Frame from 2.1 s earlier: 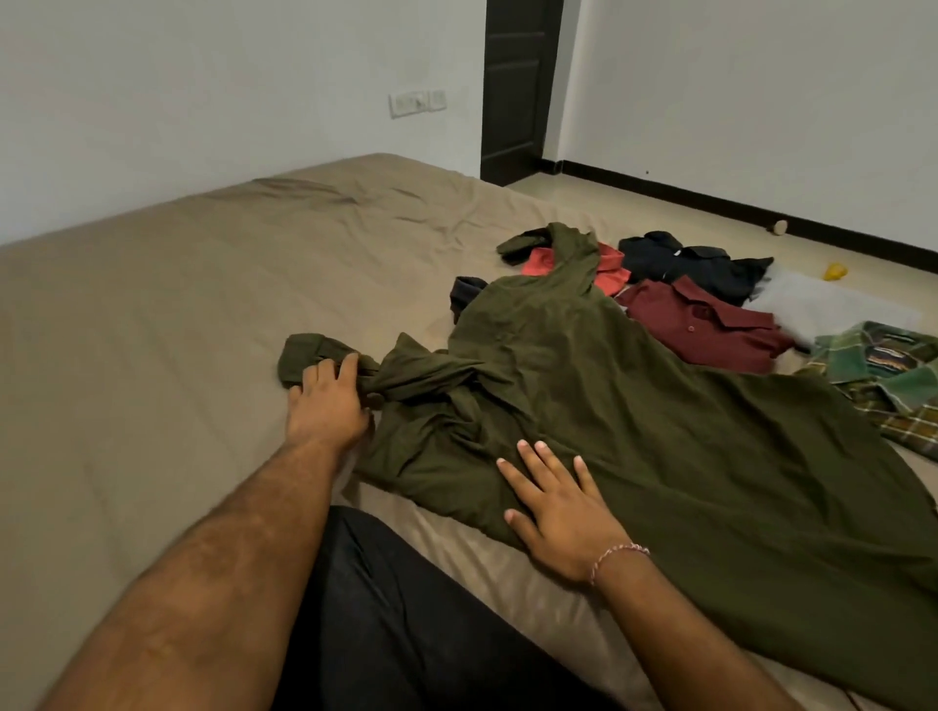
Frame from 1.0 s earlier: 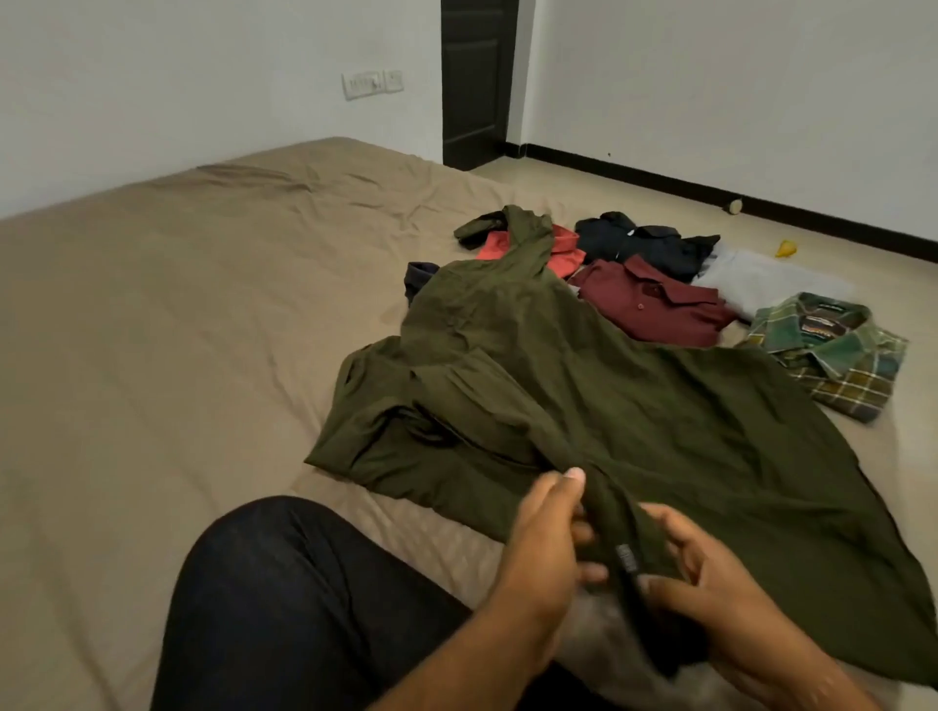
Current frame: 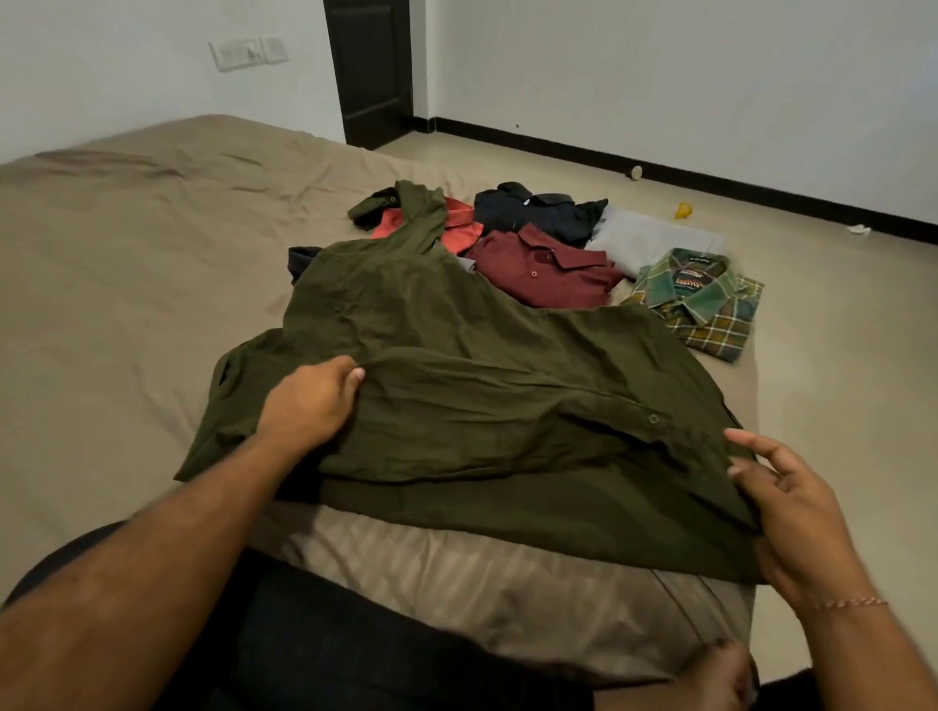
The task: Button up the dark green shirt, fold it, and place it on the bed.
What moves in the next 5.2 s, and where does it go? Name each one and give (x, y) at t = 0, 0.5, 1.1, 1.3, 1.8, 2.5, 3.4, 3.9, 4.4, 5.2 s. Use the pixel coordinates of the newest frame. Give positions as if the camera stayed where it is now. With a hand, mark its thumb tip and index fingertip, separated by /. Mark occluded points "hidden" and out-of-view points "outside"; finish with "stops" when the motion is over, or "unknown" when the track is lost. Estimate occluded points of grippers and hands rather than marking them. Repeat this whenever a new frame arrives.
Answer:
dark green shirt: (484, 396) (477, 397) (470, 396) (484, 401) (490, 406) (508, 436) (381, 428) (381, 428) (381, 428) (391, 442)
navy polo shirt with grey collar: (302, 262) (302, 262) (302, 262) (302, 262) (302, 262) (302, 262) (302, 262) (381, 336) (391, 293) (387, 279)
left hand: (361, 367)/(346, 387) (366, 375)/(351, 372) (374, 370)/(362, 374) (429, 313)/(433, 301) (472, 298)/(486, 291) (387, 378)/(381, 357) (310, 333)/(311, 308) (330, 355)/(338, 335) (373, 259)/(373, 262) (231, 323)/(225, 333)
right hand: (729, 469)/(721, 437) (654, 484)/(662, 450) (662, 435)/(684, 399) (600, 356)/(608, 328) (593, 326)/(585, 321) (688, 389)/(677, 383) (562, 404)/(556, 374) (420, 335)/(409, 322) (394, 274)/(386, 238) (397, 306)/(414, 263)

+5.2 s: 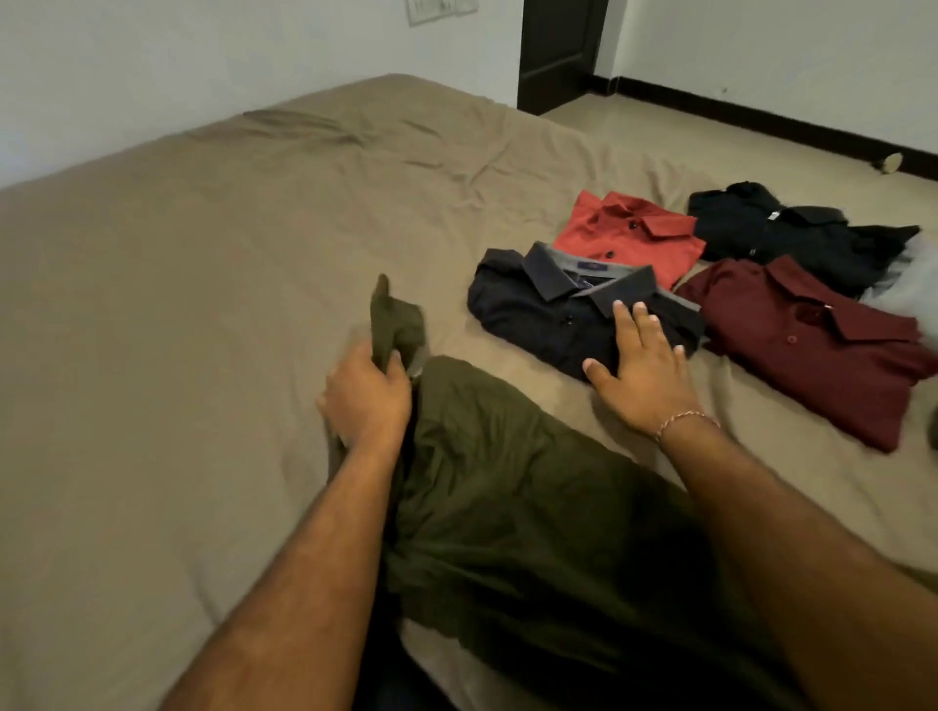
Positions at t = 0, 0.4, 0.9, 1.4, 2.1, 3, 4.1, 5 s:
dark green shirt: (550, 535) (745, 663) (712, 614) (706, 607) (667, 592) (657, 589) (617, 570) (591, 559)
left hand: (395, 352)/(386, 360) (721, 570)/(778, 495) (559, 553)/(551, 479) (512, 527)/(513, 453) (551, 579)/(572, 489) outside outside/(834, 646) outside/(876, 677)
right hand: (590, 359)/(623, 303) (888, 448)/(832, 394) outside outside outside outside outside (869, 665)/(864, 647)

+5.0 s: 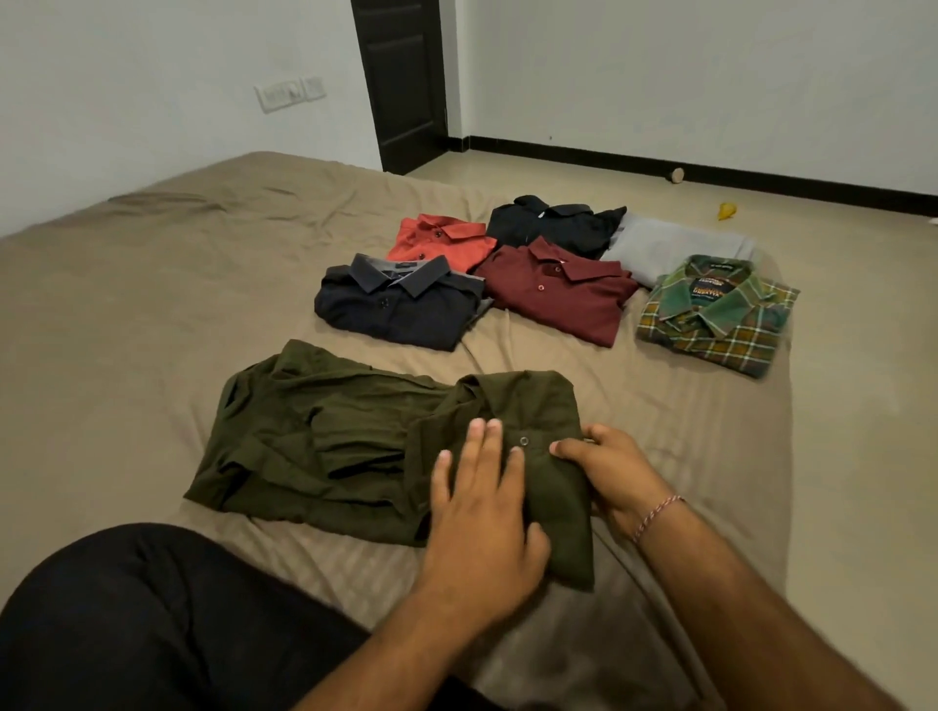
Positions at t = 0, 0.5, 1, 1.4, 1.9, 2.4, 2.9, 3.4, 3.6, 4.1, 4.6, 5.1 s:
dark green shirt: (396, 447) (422, 450) (434, 446) (414, 446) (412, 438) (391, 425) (397, 348) (428, 459) (435, 457) (471, 365) (535, 339) (530, 343)
left hand: (541, 522)/(524, 437) (613, 445)/(552, 411) (449, 427)/(455, 409) (477, 419)/(447, 382) (488, 421)/(465, 385) (344, 386)/(346, 359) (340, 371)/(394, 378) (372, 397)/(383, 423) (396, 437)/(393, 420) (433, 351)/(426, 321) (518, 327)/(515, 291) (508, 335)/(492, 307)
right hand: (550, 449)/(553, 443) (604, 422)/(563, 423) (540, 444)/(558, 418) (480, 438)/(498, 416) (538, 429)/(496, 417) (469, 436)/(474, 434) (388, 434)/(395, 340) (475, 453)/(509, 433) (482, 454)/(498, 454) (538, 356)/(550, 356) (549, 353)/(556, 328) (549, 352)/(573, 321)

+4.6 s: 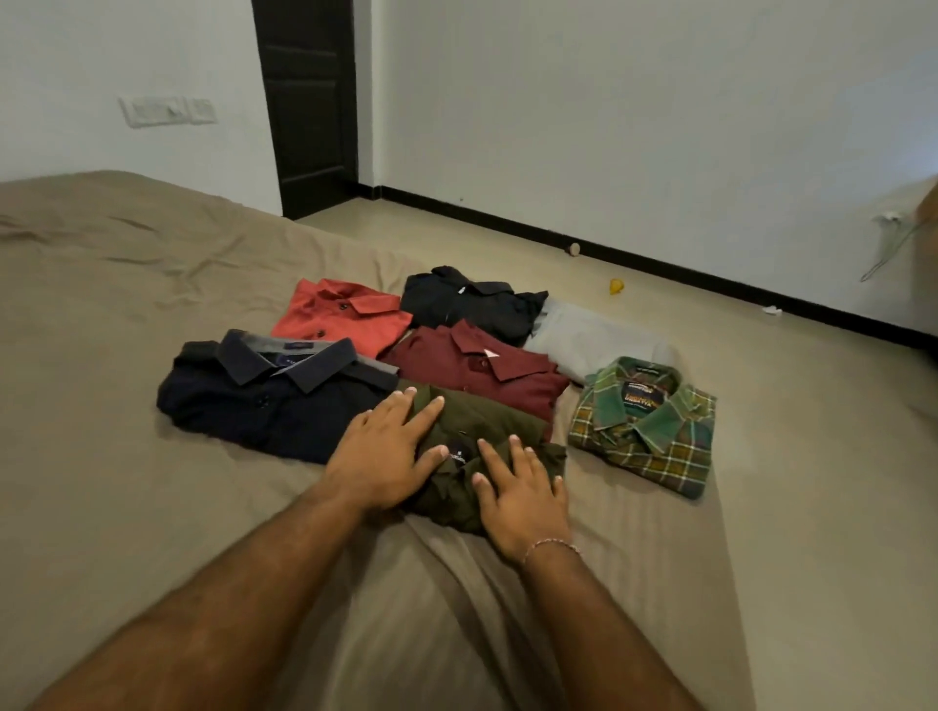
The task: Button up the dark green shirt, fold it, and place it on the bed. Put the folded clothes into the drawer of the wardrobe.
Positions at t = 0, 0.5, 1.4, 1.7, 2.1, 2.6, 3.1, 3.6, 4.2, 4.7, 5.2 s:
left hand: (443, 448)/(438, 394) (428, 451)/(408, 408) outside unknown
right hand: (479, 474)/(485, 438) (477, 471)/(504, 430) outside unknown

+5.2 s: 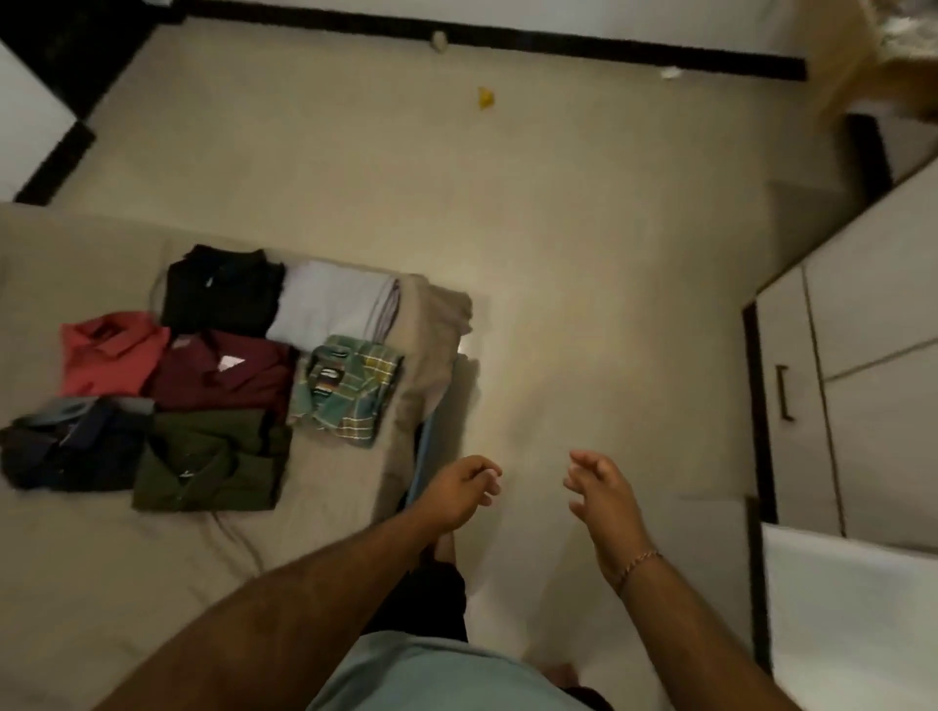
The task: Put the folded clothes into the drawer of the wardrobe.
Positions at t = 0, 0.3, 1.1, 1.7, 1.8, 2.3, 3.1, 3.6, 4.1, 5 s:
dark green shirt: (210, 460) (210, 460) (217, 459) (219, 459) (220, 456) (251, 438) (810, 588) outside outside outside
green plaid shirt: (346, 387) (346, 387) (353, 385) (343, 377) (344, 379) (405, 387) outside outside outside outside
left hand: (486, 480)/(497, 488) (331, 412)/(341, 413) (212, 473)/(190, 487) (186, 459)/(199, 463) (187, 455)/(200, 458) (211, 450)/(215, 439) (829, 583)/(820, 556) outside outside/(919, 653) outside
right hand: (573, 472)/(567, 459) (407, 393)/(403, 391) (357, 401)/(374, 408) (337, 389)/(348, 381) (343, 388)/(348, 377) (415, 389)/(419, 379) outside outside outside outside

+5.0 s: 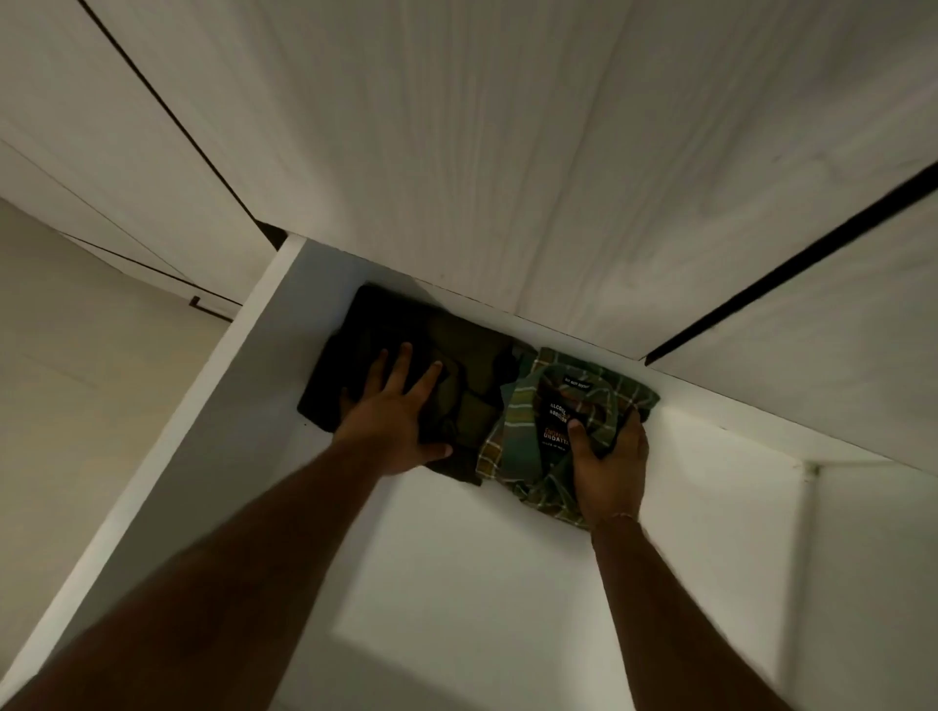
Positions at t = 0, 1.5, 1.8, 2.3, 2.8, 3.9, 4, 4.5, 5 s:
green plaid shirt: (564, 432) hidden hidden hidden hidden hidden hidden (582, 383) (582, 383)

